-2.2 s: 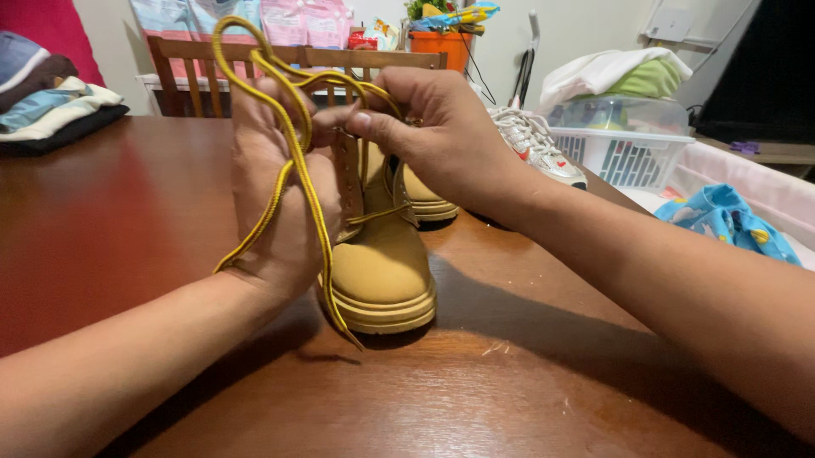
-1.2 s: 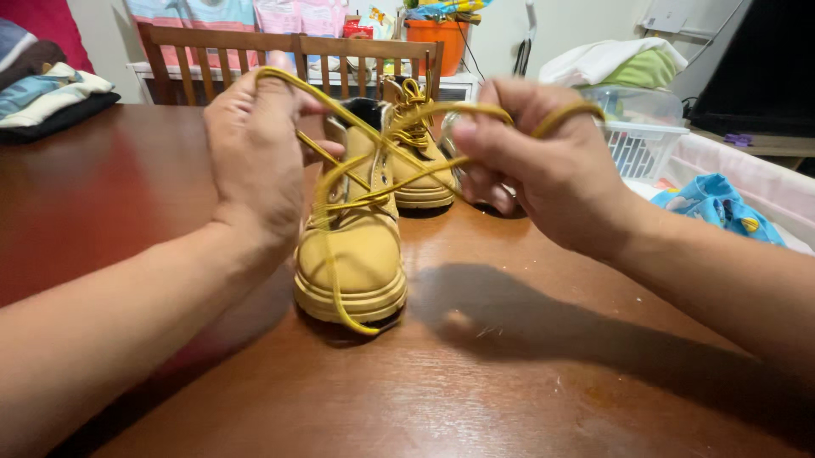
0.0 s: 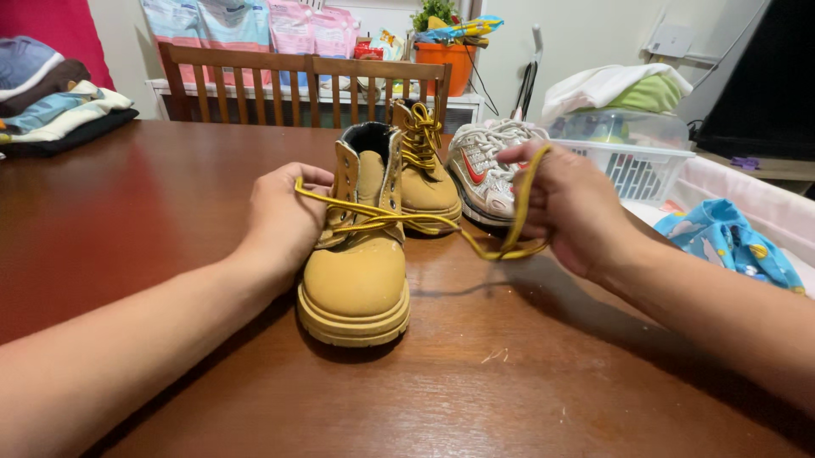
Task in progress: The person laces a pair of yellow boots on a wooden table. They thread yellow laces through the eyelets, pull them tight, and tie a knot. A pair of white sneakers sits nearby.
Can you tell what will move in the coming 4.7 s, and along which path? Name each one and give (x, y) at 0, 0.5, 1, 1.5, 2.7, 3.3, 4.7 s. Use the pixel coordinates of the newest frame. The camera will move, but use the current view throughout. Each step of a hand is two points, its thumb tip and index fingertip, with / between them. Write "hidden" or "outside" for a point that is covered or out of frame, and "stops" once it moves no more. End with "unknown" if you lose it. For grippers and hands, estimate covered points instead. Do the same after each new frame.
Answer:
yellow boot: (358, 248) (378, 253) (387, 252) (392, 259) (380, 264) (375, 259) (372, 254)
yellow shoelace: (401, 219) (432, 225) (449, 190) (458, 207) (468, 247) (429, 249) (369, 214)
left hand: (319, 186)/(327, 181) (337, 188)/(355, 126) (450, 210)/(461, 181) (427, 189)/(444, 175) (412, 216)/(403, 213) (384, 200)/(385, 200) (267, 109)/(277, 125)
right hand: (526, 157)/(506, 159) (511, 189)/(479, 173) (527, 185)/(484, 174) (531, 206)/(506, 185) (474, 177)/(471, 177) (433, 214)/(431, 212) (402, 207)/(409, 208)

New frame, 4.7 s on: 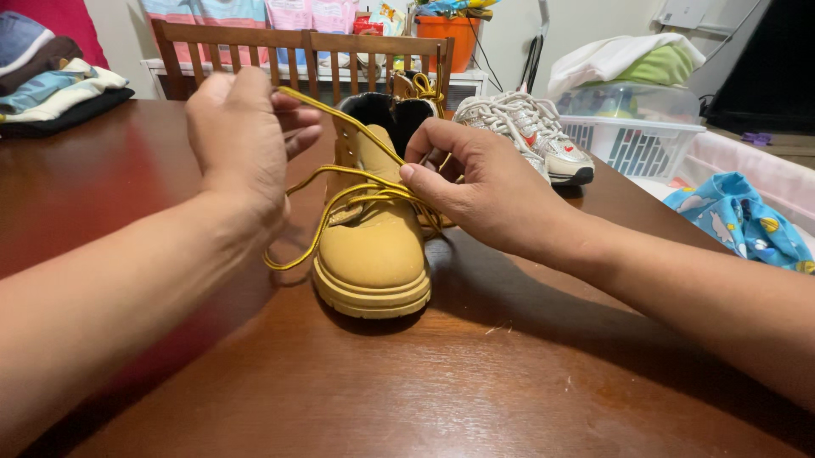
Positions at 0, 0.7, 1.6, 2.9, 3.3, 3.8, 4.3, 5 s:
yellow boot: (373, 223) (375, 220) (395, 216) (404, 220) (393, 224) stops
yellow shoelace: (369, 181) (372, 179) (371, 164) (382, 178) (387, 183) (424, 173) (434, 174) (426, 190)
left hand: (260, 70)/(272, 88) (274, 114)/(252, 96) (287, 86)/(290, 102) (340, 105)/(352, 125) (359, 104)/(366, 114) (370, 196)/(408, 156) (377, 213)/(415, 165) (394, 160)/(424, 141)
right hand: (402, 171)/(410, 173) (407, 175)/(418, 183) (429, 174)/(437, 173) (417, 166)/(414, 164) (402, 178)/(405, 172) (504, 102)/(489, 119) (534, 126)/(533, 104) (460, 198)/(448, 164)

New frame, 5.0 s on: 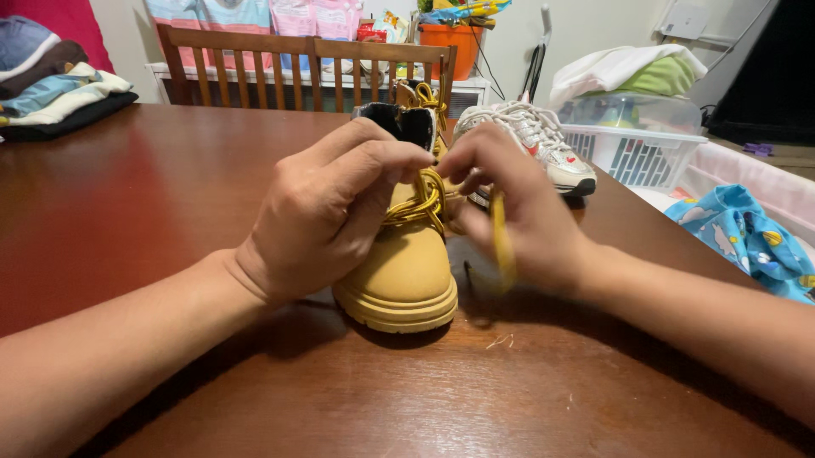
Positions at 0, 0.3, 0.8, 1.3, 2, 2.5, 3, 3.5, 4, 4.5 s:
yellow shoelace: (427, 204) (467, 255) (432, 207) (407, 202) (416, 215) (421, 212) (424, 207) (434, 214) (434, 204) (447, 225)
left hand: (396, 175)/(426, 157) (419, 214)/(455, 186) (398, 173)/(418, 155) (293, 94)/(299, 102) (389, 151)/(387, 142) (374, 143)/(389, 130) (406, 172)/(387, 178) (418, 167)/(411, 169) (393, 189)/(405, 183) (435, 185)/(434, 128)
right hand: (461, 211)/(449, 178) (462, 253)/(417, 178) (437, 228)/(454, 218) (469, 183)/(492, 195) (463, 222)/(429, 166) (445, 223)/(439, 174) (458, 152)/(445, 158) (429, 187)/(435, 157) (486, 114)/(476, 115) (440, 159)/(443, 152)

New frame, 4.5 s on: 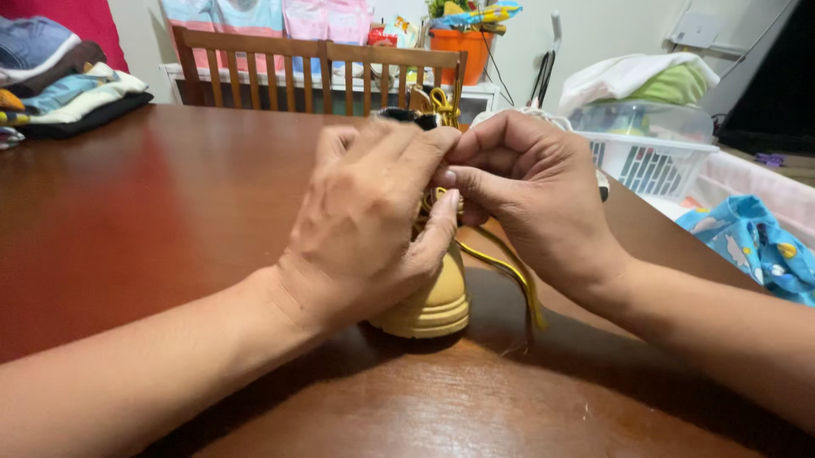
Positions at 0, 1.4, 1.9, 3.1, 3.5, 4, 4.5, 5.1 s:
yellow boot: (420, 244) (424, 240) (424, 239) (425, 227) (424, 231) stops
yellow shoelace: (461, 235) (422, 221) (427, 219) (437, 212) (436, 212) (427, 226) (424, 229) (442, 204)
left hand: (451, 196)/(452, 140) (381, 196)/(397, 155) (390, 200)/(406, 163) (396, 192)/(410, 182) (388, 206)/(393, 181) (387, 198)/(380, 146) (389, 204)/(413, 151) (417, 178)/(397, 173)
right hand: (455, 169)/(458, 162) (421, 201)/(409, 182) (418, 187)/(420, 199) (427, 173)/(425, 191) (421, 171)/(417, 191) (414, 217)/(413, 216) (409, 222)/(423, 218) (456, 123)/(457, 124)

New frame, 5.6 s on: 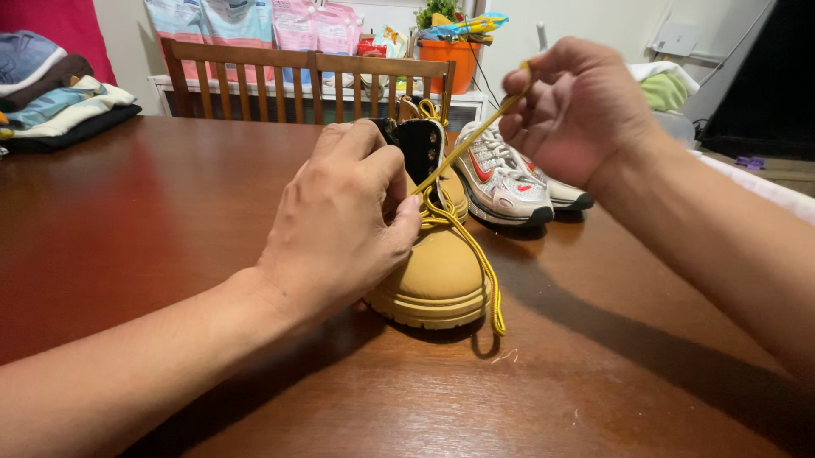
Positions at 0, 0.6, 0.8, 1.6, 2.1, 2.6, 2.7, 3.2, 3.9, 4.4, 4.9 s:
yellow shoelace: (436, 204) (442, 219) (447, 224) (447, 219) (440, 207) (442, 216) (444, 213) (443, 220) (434, 222) (440, 226) (444, 226)
left hand: (411, 201)/(392, 204) (413, 210)/(407, 203) (413, 211)/(407, 206) (414, 210)/(405, 194) (412, 214)/(400, 212) (407, 189)/(404, 190) (404, 185)/(409, 179) (413, 177)/(413, 165) (412, 180)/(412, 170) (413, 180)/(409, 178) (418, 184)/(412, 179)
right hand: (538, 67)/(539, 68) (453, 214)/(456, 224) (428, 215)/(459, 232) (495, 239)/(526, 248) (567, 29)/(559, 72) (540, 43)/(550, 91) (516, 63)/(513, 118) (437, 161)/(437, 184) (404, 200)/(397, 184) (406, 206)/(397, 188) (431, 245)/(401, 227)

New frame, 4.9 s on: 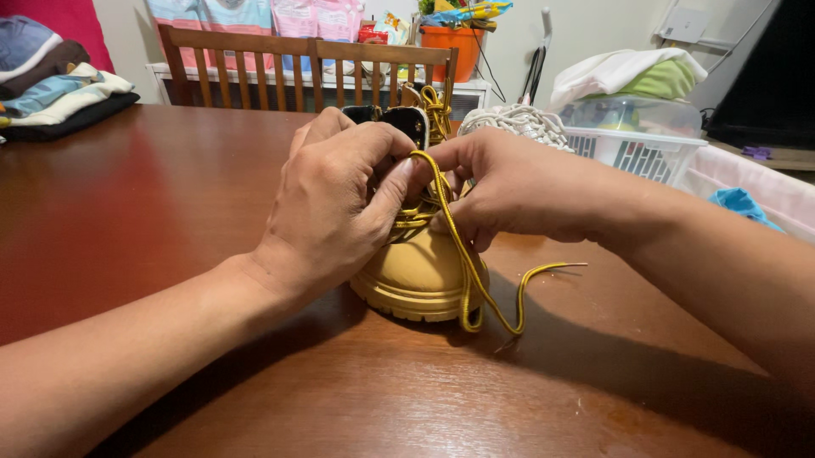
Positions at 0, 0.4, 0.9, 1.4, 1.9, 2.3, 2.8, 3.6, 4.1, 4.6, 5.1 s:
yellow shoelace: (444, 210) (439, 212) (430, 218) (433, 211) (431, 202) (436, 194) (410, 191) (406, 199) (409, 211) (415, 213) (417, 215)
left hand: (418, 166)/(411, 161) (414, 173)/(411, 172) (418, 191)/(423, 176) (418, 164)/(422, 151) (407, 162)/(402, 154) (378, 136)/(366, 125) (266, 169)/(266, 137) (348, 135)/(353, 97) (392, 161)/(384, 148) (382, 186)/(405, 179) (411, 189)/(407, 185)
right hand: (431, 229)/(401, 212) (420, 170)/(411, 167) (422, 139)/(408, 133) (473, 120)/(451, 69) (430, 166)/(399, 148) (473, 119)/(452, 124) (556, 99)/(541, 98) (520, 94)/(512, 102) (451, 155)/(422, 124) (434, 163)/(423, 163) (432, 163)/(426, 157)

